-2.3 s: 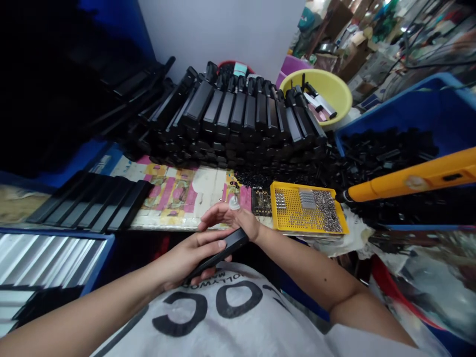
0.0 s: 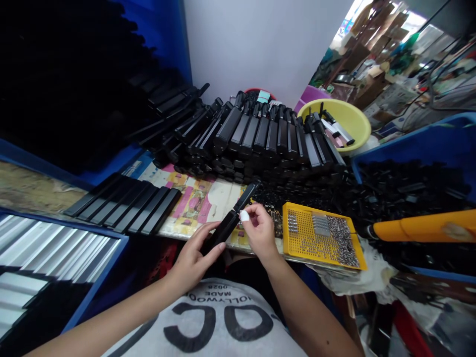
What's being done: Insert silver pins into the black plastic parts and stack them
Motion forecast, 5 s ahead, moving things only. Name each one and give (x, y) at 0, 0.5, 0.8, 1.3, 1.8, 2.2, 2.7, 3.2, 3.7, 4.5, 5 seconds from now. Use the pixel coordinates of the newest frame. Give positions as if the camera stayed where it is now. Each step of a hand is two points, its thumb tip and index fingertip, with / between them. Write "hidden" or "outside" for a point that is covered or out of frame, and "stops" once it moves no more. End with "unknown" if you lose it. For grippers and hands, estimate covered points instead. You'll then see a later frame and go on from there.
black plastic telescoping part: (225, 226) (224, 240) (232, 252) (226, 237) (169, 214) stops
black plastic telescoping part: hidden hidden hidden hidden hidden (190, 105) (207, 235) (218, 227) (224, 228) (196, 220) (180, 219)
left hand: (222, 244)/(222, 224) (219, 246)/(226, 230) (231, 255)/(237, 244) (221, 241)/(220, 240) (190, 140)/(184, 126) (194, 116)/(185, 107) (202, 236)/(215, 239) (216, 243)/(216, 226) (220, 246)/(223, 225) (200, 230)/(195, 224) (196, 130)/(188, 123)
right hand: (243, 214)/(244, 214) (274, 210)/(265, 197) (279, 199)/(250, 202) (262, 211)/(244, 211) (242, 231)/(237, 226) (249, 225)/(243, 216) (239, 221)/(236, 219) (235, 212)/(234, 212) (237, 217)/(236, 203) (257, 211)/(244, 213) (249, 223)/(243, 223)

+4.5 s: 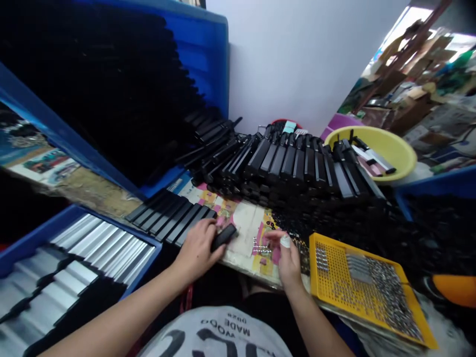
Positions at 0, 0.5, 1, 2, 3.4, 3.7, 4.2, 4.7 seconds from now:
black plastic telescoping part: (222, 237) (207, 234) stops
black plastic telescoping part: hidden (226, 145) (233, 219) (242, 258) (262, 286) (243, 265) (217, 237) (217, 237)
left hand: (225, 248)/(221, 241) (230, 155)/(224, 149) (228, 243)/(231, 222) (236, 250)/(238, 287) (259, 294)/(270, 271) (242, 266)/(243, 259) (218, 170)/(214, 161) (208, 157)/(212, 164)
right hand: (283, 237)/(268, 237) (273, 248)/(267, 248) (258, 240)/(254, 237) unknown

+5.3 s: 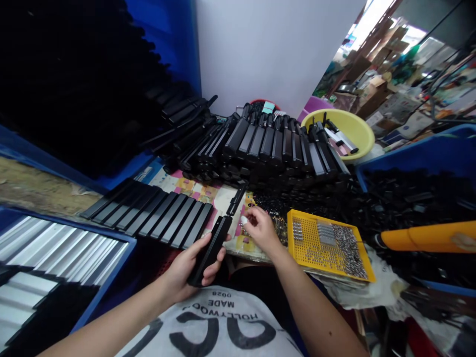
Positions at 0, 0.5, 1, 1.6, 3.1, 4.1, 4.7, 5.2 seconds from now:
black plastic telescoping part: (216, 241) (222, 245) (237, 260) (93, 199) stops
black plastic telescoping part: hidden hidden hidden hidden (194, 191) (222, 232) (231, 231) (234, 261)
left hand: (213, 235)/(227, 239) (222, 242)/(230, 250) (225, 272)/(238, 247) (114, 210)/(105, 203) (195, 210)/(192, 191) (222, 242)/(221, 228) (228, 250)/(230, 227) (230, 259)/(238, 249)
right hand: (244, 220)/(243, 219) (244, 221)/(243, 214) (282, 204)/(255, 208) (259, 216)/(250, 219) (245, 225)/(243, 222) (247, 225)/(242, 220) (249, 214)/(254, 205) (296, 199)/(271, 195)

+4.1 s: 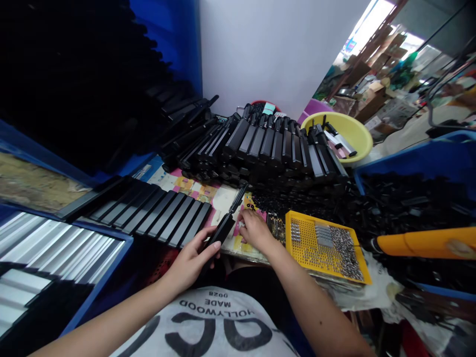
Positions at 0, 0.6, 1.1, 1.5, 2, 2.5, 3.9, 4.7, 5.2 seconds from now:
black plastic telescoping part: (221, 232) (230, 231) (232, 261) (226, 254) (105, 194) hidden hidden hidden hidden
black plastic telescoping part: hidden hidden hidden hidden hidden (190, 137) (227, 236) (229, 242) (234, 249)
left hand: (220, 242)/(219, 228) (227, 250)/(228, 228) (228, 260)/(236, 249) (223, 256)/(222, 253) (116, 198)/(93, 192) (192, 144)/(184, 135) (220, 237)/(230, 247) (224, 237)/(232, 256) (228, 264)/(237, 241)
right hand: (246, 225)/(241, 221) (248, 215)/(254, 206) (295, 201)/(270, 196) (258, 219)/(239, 217) (237, 236)/(231, 235) (252, 231)/(248, 227) (251, 215)/(256, 211) (276, 205)/(258, 202) (272, 200)/(256, 207)

